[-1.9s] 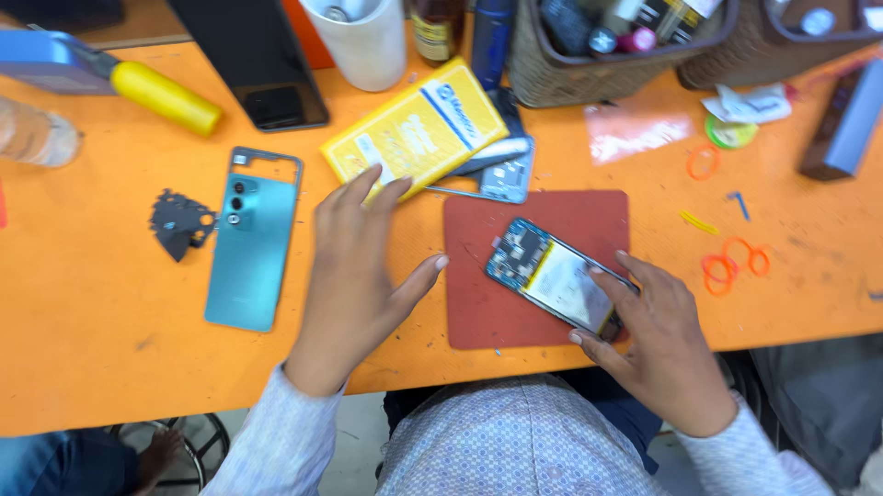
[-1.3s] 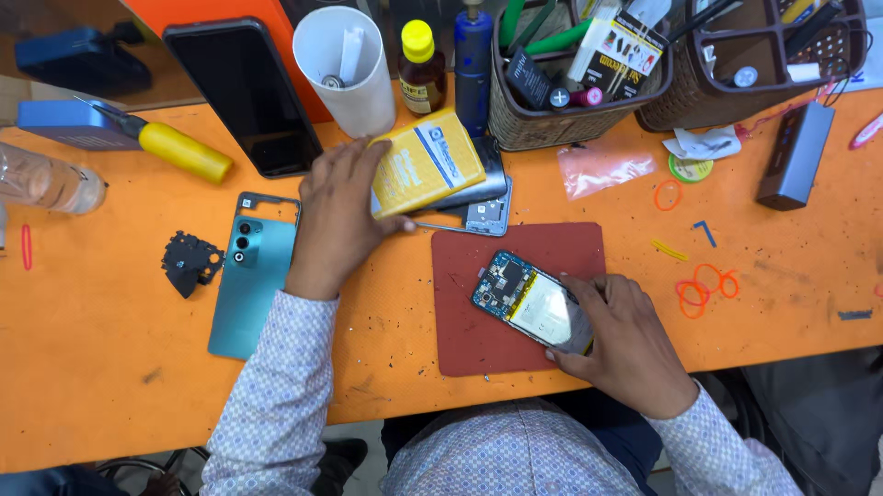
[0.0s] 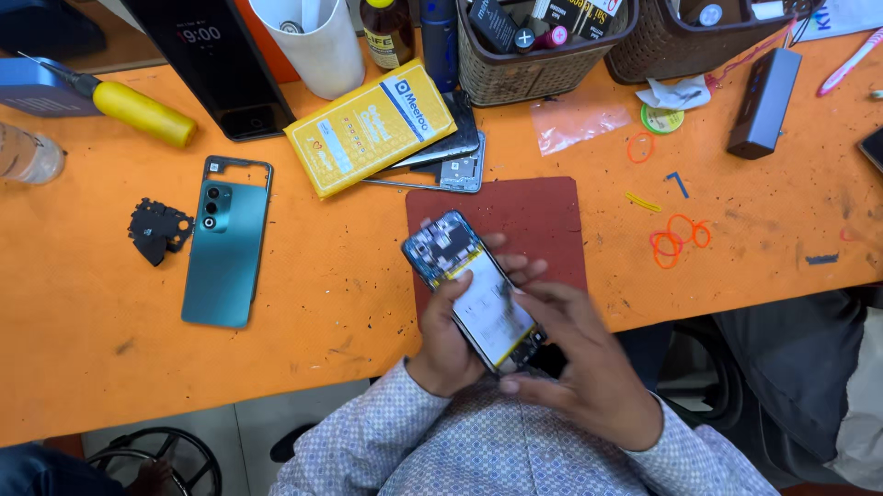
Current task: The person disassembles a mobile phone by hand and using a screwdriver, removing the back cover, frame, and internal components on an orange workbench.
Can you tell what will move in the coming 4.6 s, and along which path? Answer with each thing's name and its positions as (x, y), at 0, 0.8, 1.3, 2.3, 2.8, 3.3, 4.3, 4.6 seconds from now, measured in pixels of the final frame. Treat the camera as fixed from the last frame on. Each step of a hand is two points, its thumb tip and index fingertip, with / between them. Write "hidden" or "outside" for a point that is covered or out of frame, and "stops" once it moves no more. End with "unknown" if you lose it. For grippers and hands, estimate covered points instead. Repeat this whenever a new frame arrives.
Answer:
opened phone body with battery: (473, 293) (505, 278) (499, 287) (498, 328) (525, 309) (509, 298) (534, 270) (534, 264)
teal phone back cover: (225, 254) (225, 254) (225, 254) (225, 254) (225, 254) (225, 254) (254, 257) (244, 275)
thin hollow phone frame: (237, 168) (237, 168) (237, 168) (237, 168) (237, 168) (237, 168) (276, 181) (293, 198)
left hand: (463, 273)/(502, 237) (462, 268)/(481, 258) (472, 282)/(486, 274) (486, 316)/(497, 310) (486, 334)/(445, 283) (472, 331)/(448, 282) (275, 297)/(220, 260) (329, 306)/(281, 272)
right hand: (508, 393)/(519, 298) (574, 310)/(559, 296) (563, 321)/(544, 312) (527, 328)/(513, 316) (547, 329)/(538, 313) (538, 323)/(520, 300) (543, 293)/(527, 278) (556, 289)/(546, 271)

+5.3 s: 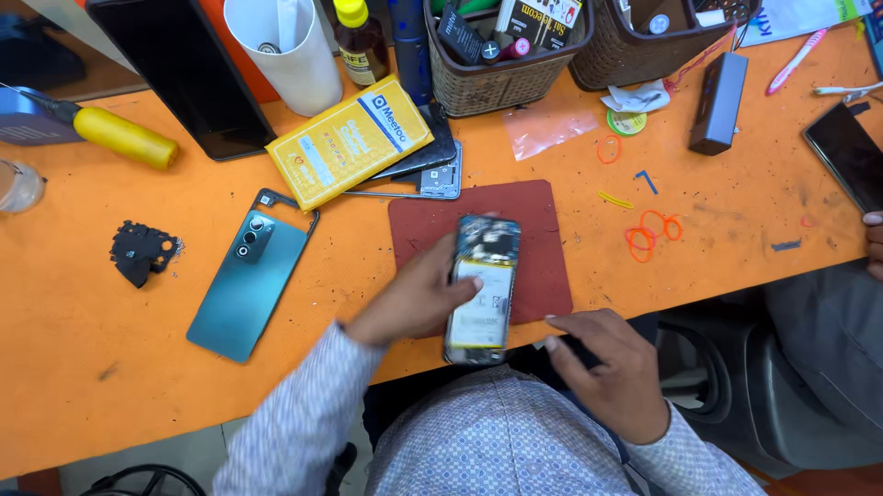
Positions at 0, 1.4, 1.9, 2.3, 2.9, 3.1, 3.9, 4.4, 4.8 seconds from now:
teal phone back cover: (247, 285) (247, 285) (247, 285) (247, 285) (247, 285) (247, 285) (244, 286) (151, 316) (121, 329)
black motherboard cover plate: (142, 252) (146, 249) (147, 245) (140, 255) (184, 272) (274, 274) (370, 284) stops
left hand: (484, 281)/(485, 241) (159, 257)/(102, 234) (152, 254)/(108, 236) (123, 244)/(99, 240) (164, 265)/(148, 267) (281, 274)/(265, 274) (254, 343)/(185, 298) (167, 366)/(121, 353) (174, 357)/(119, 381)
right hand: (550, 342)/(555, 317) (552, 346)/(550, 320) (553, 344)/(550, 319) (554, 343)/(551, 318) (550, 340)/(547, 317) (544, 341)/(541, 318) (542, 340)/(537, 317) (482, 346)/(473, 323) (342, 318)/(327, 305)

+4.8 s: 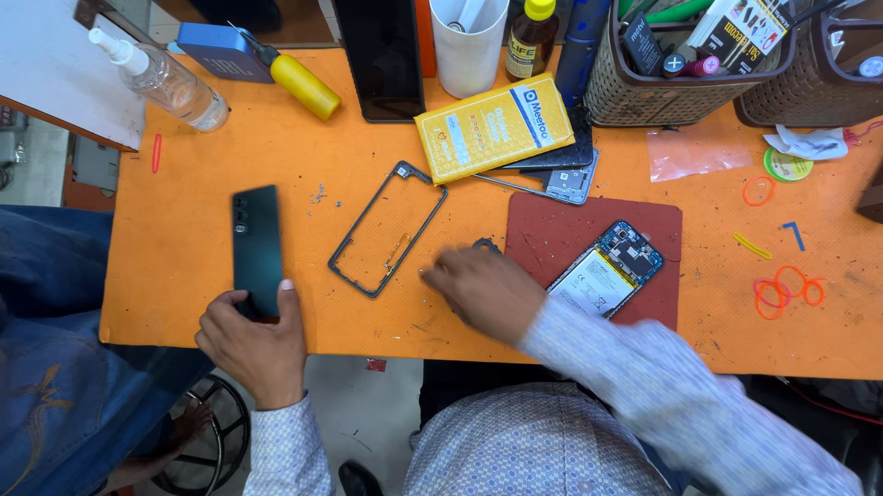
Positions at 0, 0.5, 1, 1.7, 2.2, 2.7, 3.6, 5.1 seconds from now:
thin hollow phone frame: (388, 229) (380, 232) (565, 262) (599, 267) (588, 259) (561, 239) (553, 242) (549, 245)
left hand: (289, 289)/(244, 298) (270, 302)/(244, 289) (508, 295)/(513, 280) (565, 308)/(567, 285) (563, 295)/(561, 275) (533, 261)/(526, 245) (587, 289)/(591, 252) (601, 307)/(593, 265)
right hand: (446, 292)/(434, 276) (462, 264)/(447, 247) (591, 311)/(573, 306) (622, 274)/(620, 253) (613, 275)/(615, 256) (616, 268)/(610, 249) (630, 274)/(606, 254) (623, 280)/(608, 254)

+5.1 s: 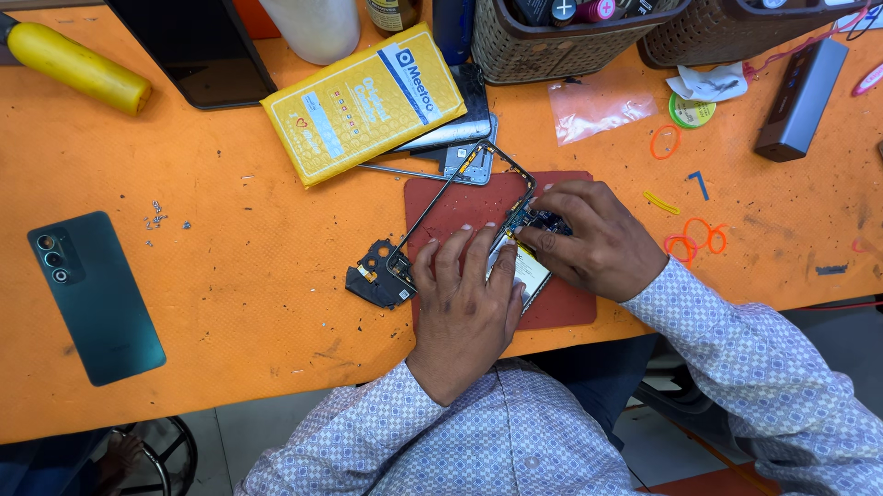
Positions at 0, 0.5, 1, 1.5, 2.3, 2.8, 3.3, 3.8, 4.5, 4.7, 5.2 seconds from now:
black motherboard cover plate: (379, 274) (379, 274) (389, 275) (393, 290) (499, 358) (554, 255) (557, 271) (547, 263) (543, 229) (541, 224) (543, 221)
left hand: (519, 289)/(506, 246) (481, 299)/(461, 247) (406, 293)/(363, 259) (408, 307)/(361, 268) (485, 354)/(482, 333) (536, 286)/(528, 258) (536, 302)/(524, 301) (541, 293)/(525, 285) (536, 283)/(536, 252) (540, 284)/(539, 246) (539, 287)/(542, 239)
right hand: (539, 253)/(521, 230) (546, 257)/(534, 233) (571, 295)/(572, 277) (571, 314)/(568, 297) (538, 356)/(536, 326) (583, 248)/(571, 234) (579, 256)/(564, 246) (574, 255)/(562, 241) (560, 231)/(566, 208) (553, 241)/(560, 210) (545, 254)/(554, 214)

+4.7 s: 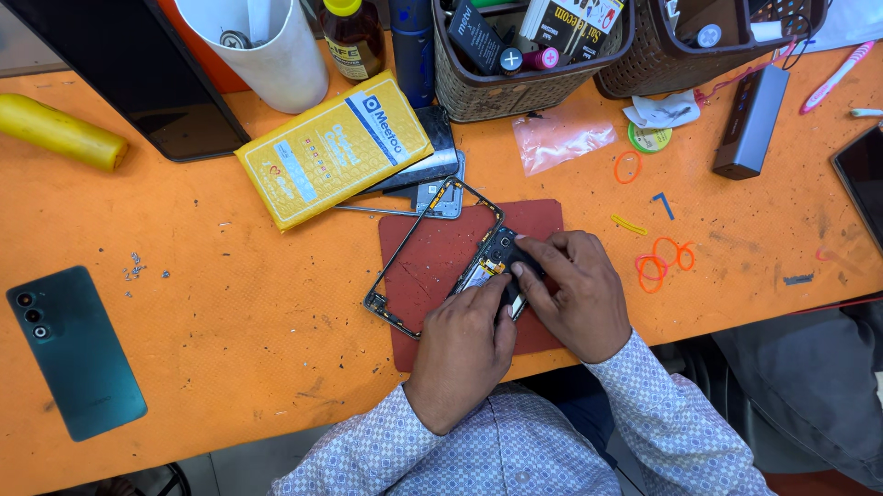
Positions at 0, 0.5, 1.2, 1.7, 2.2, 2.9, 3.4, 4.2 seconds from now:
left hand: (507, 315)/(505, 278) (505, 319)/(506, 271) (497, 315)/(497, 261) (506, 321)/(499, 265) (515, 325)/(507, 271) (518, 341)/(508, 271) (511, 323)/(497, 275) (516, 332)/(502, 273)
right hand: (520, 271)/(524, 240) (513, 283)/(519, 245) (553, 291)/(547, 265) (547, 304)/(538, 274) (544, 295)/(535, 270) (544, 282)/(542, 255) (543, 283)/(539, 253) (534, 287)/(526, 245)

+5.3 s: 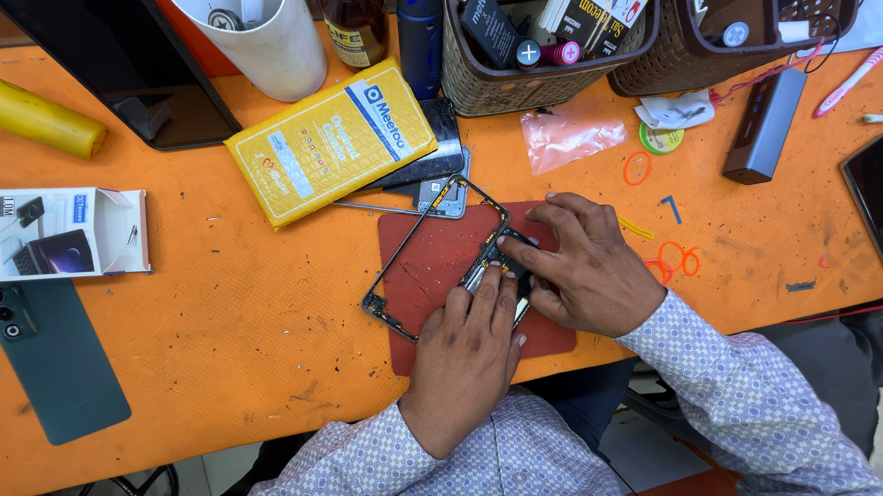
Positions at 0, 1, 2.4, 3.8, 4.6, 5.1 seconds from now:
thin hollow phone frame: (435, 258) (435, 258) (437, 253) (486, 295) stops
left hand: (520, 342)/(505, 277) (513, 346)/(516, 283) (425, 324)/(366, 255) (480, 387)/(474, 356) (479, 391)/(474, 360) (472, 395)/(459, 328)
right hand: (540, 286)/(507, 244) (549, 316)/(539, 281) (537, 274)/(533, 247) (559, 284)/(546, 267) (563, 287)/(550, 268) (531, 342)/(531, 315)

